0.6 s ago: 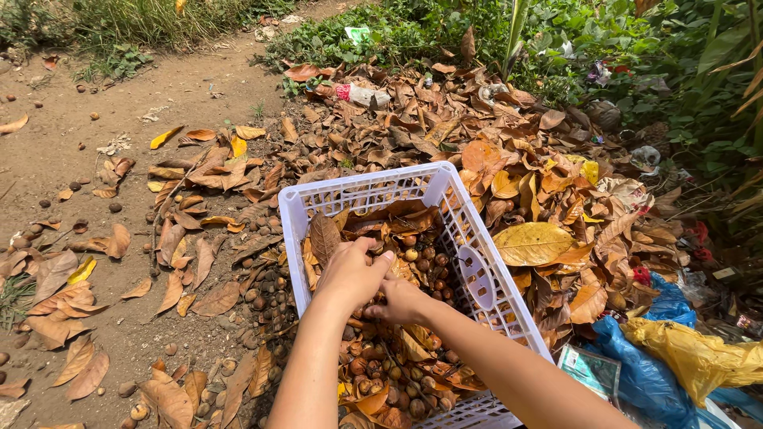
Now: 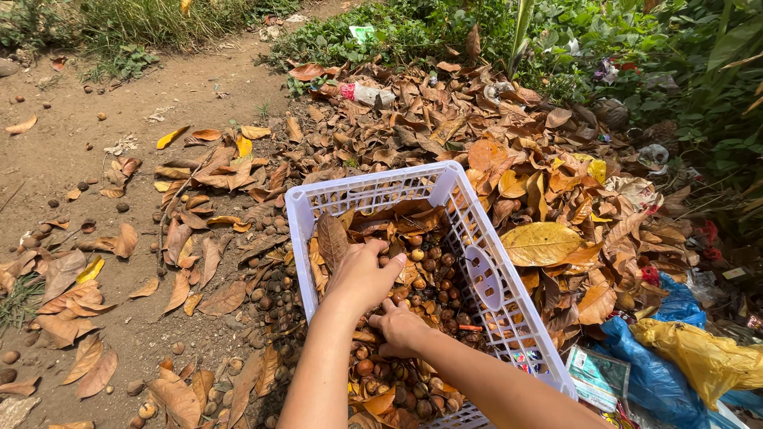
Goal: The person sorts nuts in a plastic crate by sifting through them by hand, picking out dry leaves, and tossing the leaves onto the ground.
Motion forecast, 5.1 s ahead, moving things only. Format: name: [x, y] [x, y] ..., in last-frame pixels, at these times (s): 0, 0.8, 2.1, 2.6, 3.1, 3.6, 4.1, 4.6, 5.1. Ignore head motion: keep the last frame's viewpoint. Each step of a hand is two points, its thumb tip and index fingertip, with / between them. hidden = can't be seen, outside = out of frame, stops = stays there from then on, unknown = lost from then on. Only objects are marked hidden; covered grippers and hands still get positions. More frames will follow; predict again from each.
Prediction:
bunch of orange-brown dry leaves: [443, 225] [490, 155] hidden hidden hidden hidden hidden hidden hidden
long tan dry leaf: [426, 351] [426, 351] [426, 351] [437, 303] [448, 253] [516, 202] [508, 205] [499, 208] [499, 208]
round brown nut: hidden hidden hidden hidden [440, 216] [427, 232] [415, 247] [403, 262] [384, 264]
right hand: [385, 355]/[370, 320] [476, 175]/[478, 173] [400, 332]/[393, 297] [406, 338]/[394, 322] [429, 228]/[428, 218] [516, 175]/[519, 177] [559, 149]/[553, 152] [407, 274]/[403, 263] [428, 326]/[408, 316]

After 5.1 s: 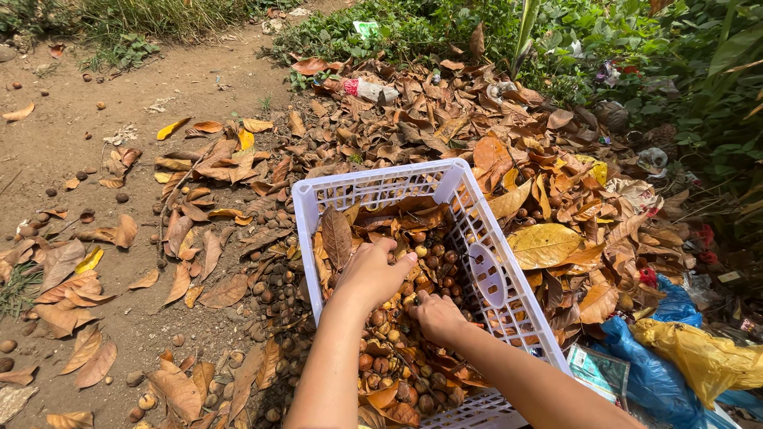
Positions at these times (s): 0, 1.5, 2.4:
small yellowish dry leaf: hidden [534, 153] [530, 177]
right hand: [431, 320]/[411, 310] [524, 179]/[539, 159] [421, 342]/[423, 334]

